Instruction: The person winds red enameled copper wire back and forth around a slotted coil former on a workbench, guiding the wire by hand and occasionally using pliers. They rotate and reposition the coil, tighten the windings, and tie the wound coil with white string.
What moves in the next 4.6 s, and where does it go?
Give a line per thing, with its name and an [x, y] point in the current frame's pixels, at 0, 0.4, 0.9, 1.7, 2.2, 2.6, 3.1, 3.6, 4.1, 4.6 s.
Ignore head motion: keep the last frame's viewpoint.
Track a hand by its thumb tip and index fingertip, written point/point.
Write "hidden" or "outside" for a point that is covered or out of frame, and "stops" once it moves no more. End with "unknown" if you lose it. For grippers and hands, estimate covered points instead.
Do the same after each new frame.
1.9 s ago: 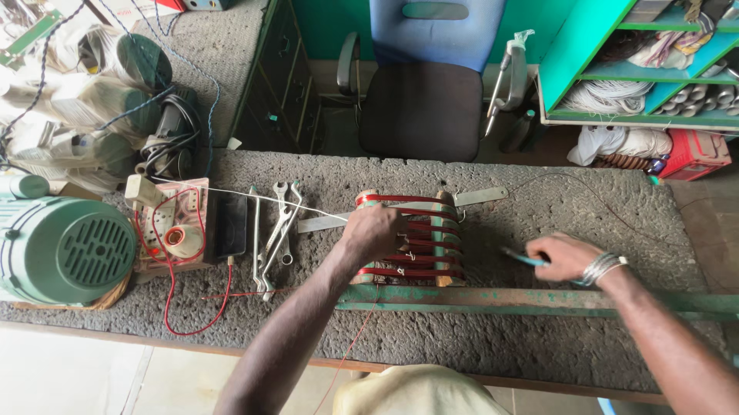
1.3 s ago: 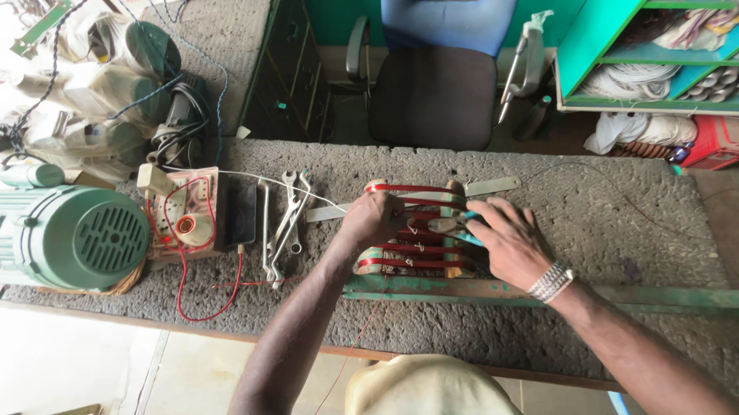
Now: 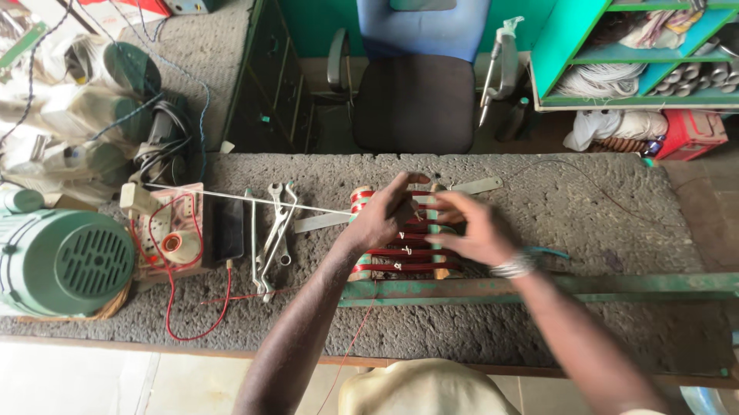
white string: [289, 205] [335, 217] [314, 182] [312, 193] [305, 190] [310, 212] [306, 217] stops
left hand: [412, 208]/[426, 182] [470, 218]/[476, 194] [397, 214]/[401, 214] [397, 216]/[390, 226] [401, 218]/[398, 215] [403, 206]/[394, 212] [405, 215]/[403, 217] [398, 214]/[392, 214] [395, 220]/[391, 222] [403, 211]/[400, 210]
right hand: [437, 239]/[440, 205] [486, 204]/[485, 205] [461, 217]/[461, 206] [408, 196]/[417, 196] [410, 226]/[404, 225] [419, 214]/[425, 211] [413, 203]/[418, 200] [409, 225]/[407, 212] [421, 202]/[426, 202] [415, 198]/[418, 198]

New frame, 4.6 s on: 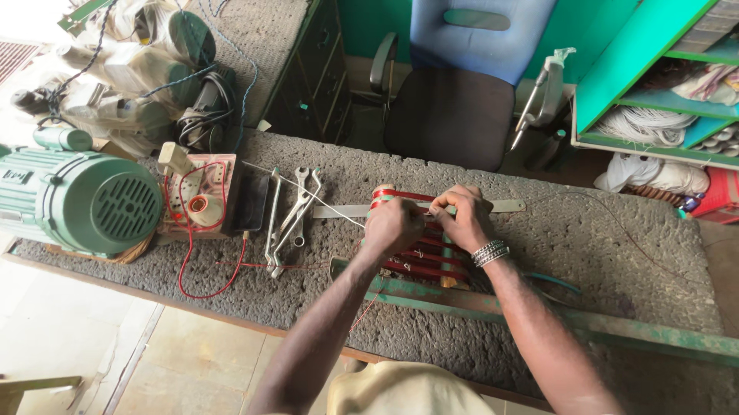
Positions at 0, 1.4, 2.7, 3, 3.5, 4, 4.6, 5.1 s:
blue-handled pliers: [547, 284] [547, 284] [544, 271] [518, 230] [457, 219] [462, 227] [553, 276] [553, 276]
white string: [324, 204] [324, 204] [327, 195] [324, 196] [321, 191] [320, 191] [329, 189] [331, 191]
left hand: [421, 218]/[418, 217] [418, 220]/[413, 219] [427, 216]/[420, 219] [432, 215]/[416, 219] [413, 213]/[418, 214] [420, 205]/[425, 204] [433, 202]/[444, 185] [424, 203]/[426, 201]
right hand: [435, 208]/[438, 208] [422, 226]/[427, 220] [555, 289]/[560, 286] [520, 260]/[517, 255] [485, 244]/[463, 225] [494, 232]/[482, 236] [442, 234]/[449, 204] [462, 207]/[463, 199]

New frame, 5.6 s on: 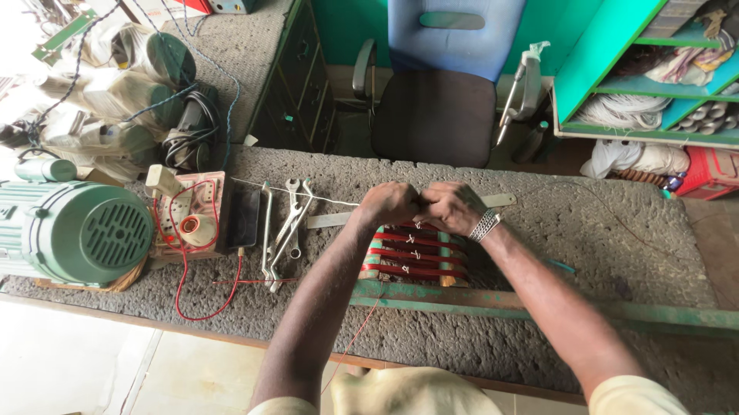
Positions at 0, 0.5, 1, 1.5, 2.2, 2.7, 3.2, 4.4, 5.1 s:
white string: [322, 199] [324, 195] [318, 202] [317, 210] [312, 214] [315, 215] [314, 219] [316, 211] [316, 210]
left hand: [423, 205]/[410, 207] [414, 212]/[417, 211] [418, 200]/[411, 208] [419, 201]/[417, 199] [410, 208]/[405, 210] [410, 211]/[406, 212] [404, 212]/[403, 212] [411, 210]/[406, 210] [412, 213]/[407, 211]
right hand: [418, 222]/[425, 215] [423, 191]/[426, 191] [417, 215]/[424, 214] [428, 204]/[428, 201] [415, 212]/[413, 205] [418, 211]/[422, 206] [428, 206]/[435, 208] [417, 216]/[419, 211] [424, 206]/[425, 209]

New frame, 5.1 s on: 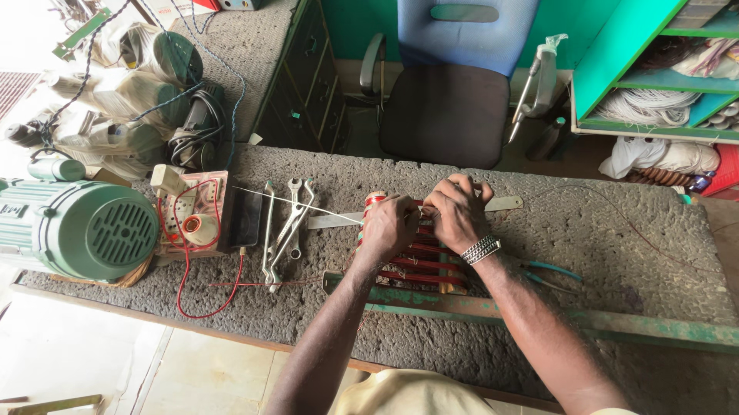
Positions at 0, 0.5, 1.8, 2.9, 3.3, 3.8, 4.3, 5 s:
blue-handled pliers: [544, 273] [544, 273] [471, 216] [457, 215] [454, 213] [456, 210] [468, 209] [450, 211]
white string: [319, 210] [318, 208] [325, 196] [323, 189] [324, 186] [323, 190] stops
left hand: [416, 213]/[411, 211] [406, 211]/[398, 213] [417, 200]/[422, 202] [419, 199]/[425, 203] [417, 198]/[423, 199] [418, 191]/[416, 197] [424, 198]/[413, 202] [411, 199]/[417, 201]
right hand: [429, 207]/[429, 210] [436, 203]/[438, 205] [515, 235]/[489, 216] [494, 220]/[478, 219] [485, 223]/[471, 220] [481, 217]/[474, 215] [500, 237]/[483, 207] [486, 233]/[469, 208]

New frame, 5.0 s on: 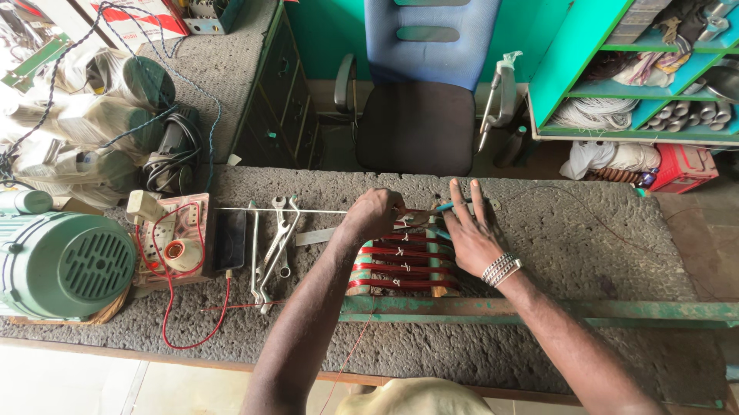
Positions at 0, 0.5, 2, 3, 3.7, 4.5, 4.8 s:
blue-handled pliers: [433, 218] [431, 219] [537, 273] stops
left hand: [392, 210]/[399, 212] [393, 208]/[400, 211] [391, 198]/[394, 203] [398, 206]/[407, 203] [396, 210]/[391, 210] [398, 199]/[392, 200] [388, 200]/[385, 203]
right hand: [467, 237]/[449, 215] [461, 232]/[449, 225] [442, 203]/[439, 186] [401, 198]/[399, 199] [400, 208]/[403, 212] [398, 191]/[401, 190] [392, 205]/[390, 199]

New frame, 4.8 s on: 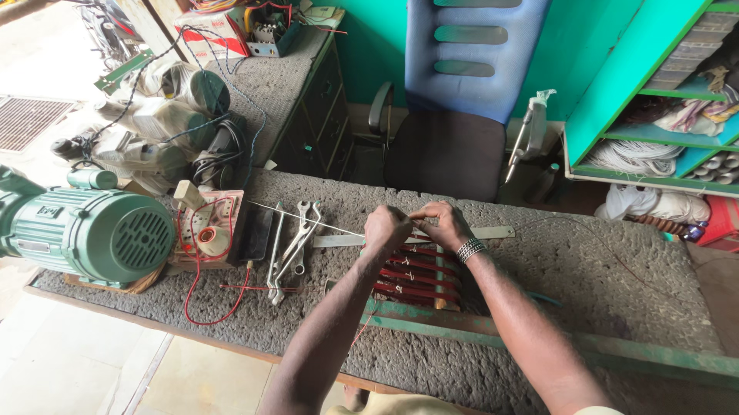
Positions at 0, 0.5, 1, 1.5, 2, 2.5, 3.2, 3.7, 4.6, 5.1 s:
blue-handled pliers: [542, 299] [542, 299] [542, 299] [542, 299] [542, 299] [542, 299] [542, 299] [514, 291] [433, 219] [429, 220]
white string: [326, 226] [326, 220] [326, 223] [323, 222] [322, 230] [322, 220] [326, 212] stops
left hand: [407, 218]/[405, 221] [405, 217]/[403, 220] [410, 216]/[410, 218] [400, 215]/[401, 217] [398, 220]/[397, 224] [401, 220]/[397, 225] [406, 227]/[426, 213] [414, 220]/[417, 219] stops
right hand: [411, 223]/[410, 217] [407, 226]/[411, 218] [420, 221]/[422, 221] [415, 212]/[417, 209] [407, 224]/[409, 220] [408, 218]/[414, 216] [524, 299]/[538, 284] [540, 302]/[536, 300] [467, 244]/[458, 224] [469, 241]/[457, 228]

